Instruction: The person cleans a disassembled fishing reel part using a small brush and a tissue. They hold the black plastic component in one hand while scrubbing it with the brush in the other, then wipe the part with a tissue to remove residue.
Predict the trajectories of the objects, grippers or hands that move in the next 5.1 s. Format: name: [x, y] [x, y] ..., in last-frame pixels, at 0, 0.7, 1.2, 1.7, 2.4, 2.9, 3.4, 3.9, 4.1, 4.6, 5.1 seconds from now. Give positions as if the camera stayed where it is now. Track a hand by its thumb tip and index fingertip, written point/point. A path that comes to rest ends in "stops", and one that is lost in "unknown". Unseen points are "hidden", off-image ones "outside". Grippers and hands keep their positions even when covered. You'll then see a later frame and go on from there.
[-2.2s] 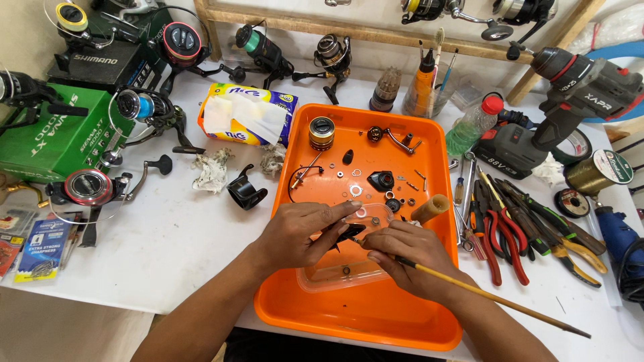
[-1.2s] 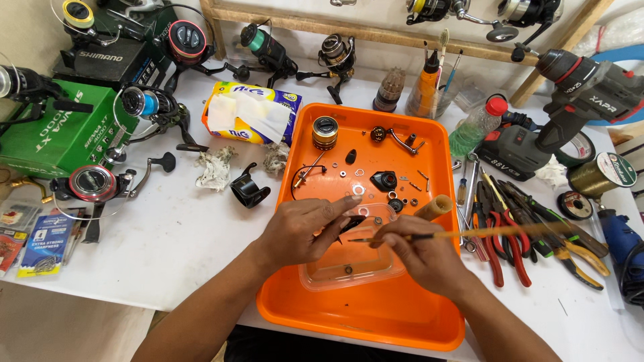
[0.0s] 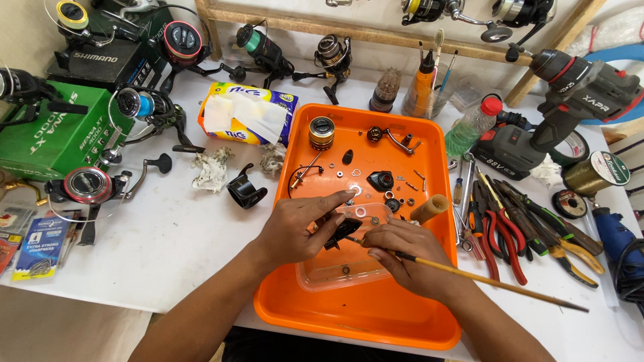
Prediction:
long wooden-handled paintbrush: [465, 274] [469, 270] [461, 283] [466, 280] [457, 292] [407, 307] [421, 302] [445, 291] [442, 291] [464, 295] [453, 295]
left hand: [339, 216]/[350, 191] [339, 214]/[351, 191] [339, 215]/[345, 187] [334, 208]/[341, 181] [339, 217]/[348, 195] [341, 217]/[348, 191] [336, 211]/[342, 183] [333, 204]/[339, 178] [334, 204]/[340, 178] [345, 223]/[354, 198] [345, 222]/[359, 202]
right hand: [372, 249]/[365, 247] [378, 238]/[375, 237] [374, 248]/[369, 243] [378, 242]/[371, 237] [376, 259]/[367, 249] [358, 271]/[358, 258] [369, 265]/[365, 253] [389, 253]/[382, 246] [386, 253]/[378, 243] [375, 251]/[371, 244] [376, 256]/[375, 249]

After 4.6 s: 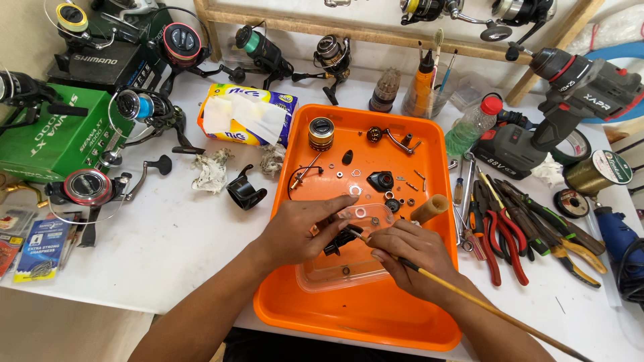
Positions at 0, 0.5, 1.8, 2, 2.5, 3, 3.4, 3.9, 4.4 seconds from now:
long wooden-handled paintbrush: [464, 295] [453, 295] [451, 293] [464, 283] [473, 289] [478, 258] [475, 245] [470, 244] [479, 256]
left hand: [344, 223]/[353, 198] [345, 222]/[358, 202] [338, 211]/[347, 185] [342, 216]/[353, 191] [336, 209]/[343, 182] [337, 211]/[346, 185] [342, 218]/[355, 196] [342, 221]/[356, 202] [326, 204]/[334, 178]
right hand: [375, 251]/[371, 244] [375, 256]/[374, 249] [376, 253]/[368, 245] [377, 244]/[368, 239] [374, 248]/[369, 244] [380, 238]/[369, 235] [380, 237]/[371, 241] [377, 237]/[369, 241] [392, 243]/[379, 243]

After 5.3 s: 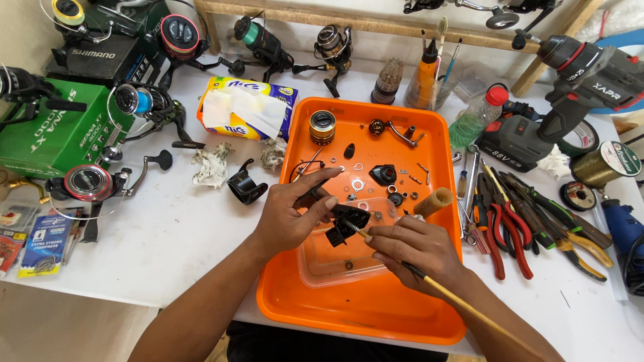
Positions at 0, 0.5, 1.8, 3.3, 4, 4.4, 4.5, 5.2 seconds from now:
long wooden-handled paintbrush: [443, 291] [478, 272] [481, 285] [480, 268] [469, 292] [490, 270] [491, 261] [492, 252]
left hand: [335, 201]/[339, 171] [339, 211]/[346, 187] [337, 212]/[344, 188] [336, 206]/[342, 178] [348, 230]/[360, 217] [342, 223]/[352, 206] [340, 223]/[349, 208] [337, 218]/[339, 193]
right hand: [376, 254]/[369, 241] [381, 237]/[369, 227] [386, 248]/[378, 240] [384, 239]/[375, 234] [375, 250]/[367, 242] [396, 239]/[382, 235] [396, 238]/[384, 236] [401, 238]/[389, 238]

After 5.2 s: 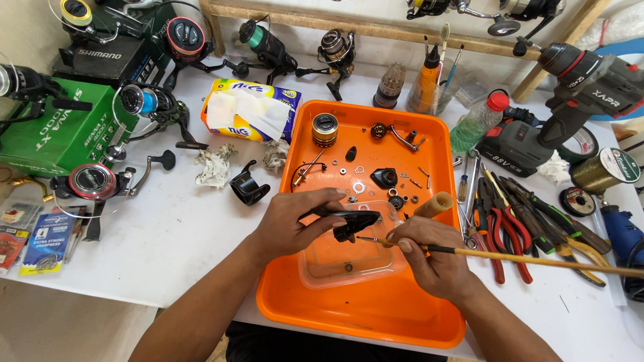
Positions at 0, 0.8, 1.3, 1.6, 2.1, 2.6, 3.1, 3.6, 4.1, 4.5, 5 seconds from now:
black reel body housing: [353, 221] [350, 214] [346, 213] [344, 219] [341, 226] [337, 236] [344, 236] [346, 235] [346, 240] [348, 237] [345, 223]
long wooden-handled paintbrush: [493, 255] [456, 238] [441, 230] [450, 234] [439, 232] [501, 257] [438, 309] [435, 310] [465, 303] [406, 312] [483, 216]
left hand: [340, 220]/[342, 195] [328, 206]/[333, 188] [327, 204]/[331, 182] [330, 197]/[330, 174] [321, 195]/[321, 172] [328, 196]/[335, 176] [339, 198]/[342, 182] [334, 195]/[338, 178] [347, 214]/[351, 198] [349, 212]/[351, 195] [335, 199]/[336, 180]
right hand: [403, 240]/[391, 240] [378, 232]/[382, 239] [377, 236]/[383, 242] [381, 235]/[382, 242] [376, 236]/[379, 243] [437, 241]/[417, 240] [387, 282]/[381, 266] [379, 279]/[376, 264] [381, 272]/[377, 268] [363, 283]/[375, 268] [422, 219]/[406, 233]

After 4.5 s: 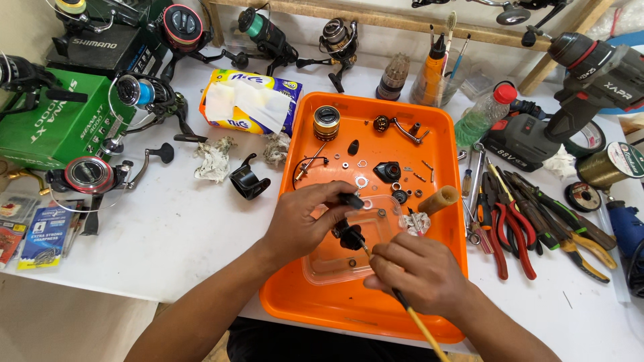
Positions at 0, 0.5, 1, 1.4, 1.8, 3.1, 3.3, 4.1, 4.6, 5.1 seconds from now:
black reel body housing: [349, 233] [346, 219] [348, 221] [351, 223] [348, 227] [333, 244] [337, 238] [342, 230] [352, 231] [352, 233]
long wooden-handled paintbrush: [409, 310] [488, 212] [492, 213] [497, 254] [487, 278] [454, 219] [491, 252] [486, 278] [491, 276] [487, 248]
left hand: [351, 208]/[353, 190] [336, 195]/[338, 175] [333, 196]/[336, 177] [340, 202]/[344, 187] [341, 209]/[350, 203] [344, 204]/[353, 198] [343, 204]/[353, 201] [344, 221]/[356, 219] [333, 227]/[360, 243] [328, 230]/[359, 248]
right hand: [365, 280]/[377, 265] [425, 215]/[409, 230] [416, 222]/[402, 238] [412, 233]/[396, 232] [390, 240]/[382, 235] [390, 227]/[387, 237] [395, 241]/[385, 240] [388, 241]/[381, 235] [387, 242]/[376, 236] [384, 244]/[383, 249]

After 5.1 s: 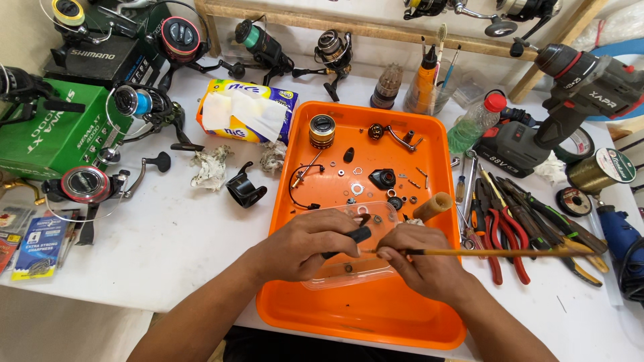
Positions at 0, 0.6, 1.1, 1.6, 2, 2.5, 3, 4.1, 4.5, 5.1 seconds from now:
black reel body housing: [348, 239] [342, 230] [340, 231] [338, 228] [330, 229] [328, 236] [329, 240] [325, 228] [312, 235] [307, 224]
long wooden-handled paintbrush: [481, 252] [479, 235] [472, 285] [416, 285] [395, 271] [383, 269] stops
white tissue sheet: [253, 111] [253, 111] [253, 111] [253, 111] [253, 111] [253, 111] [253, 111] [256, 23] [362, 206] [350, 222]
left hand: [324, 236]/[356, 254] [327, 227]/[351, 236] [326, 231]/[349, 243] [319, 230]/[346, 237] [299, 189]/[304, 181] [312, 186]/[320, 177] [325, 192]/[333, 182] [309, 180]/[315, 176] [293, 174]/[296, 168] [279, 170]/[283, 162]
right hand: [381, 249]/[379, 254] [388, 235]/[383, 236] [405, 249]/[393, 238] [399, 243]/[385, 227] [397, 226]/[367, 218] [396, 223]/[376, 219] [340, 123]/[338, 112] outside [379, 214]/[393, 181] [393, 224]/[360, 220]

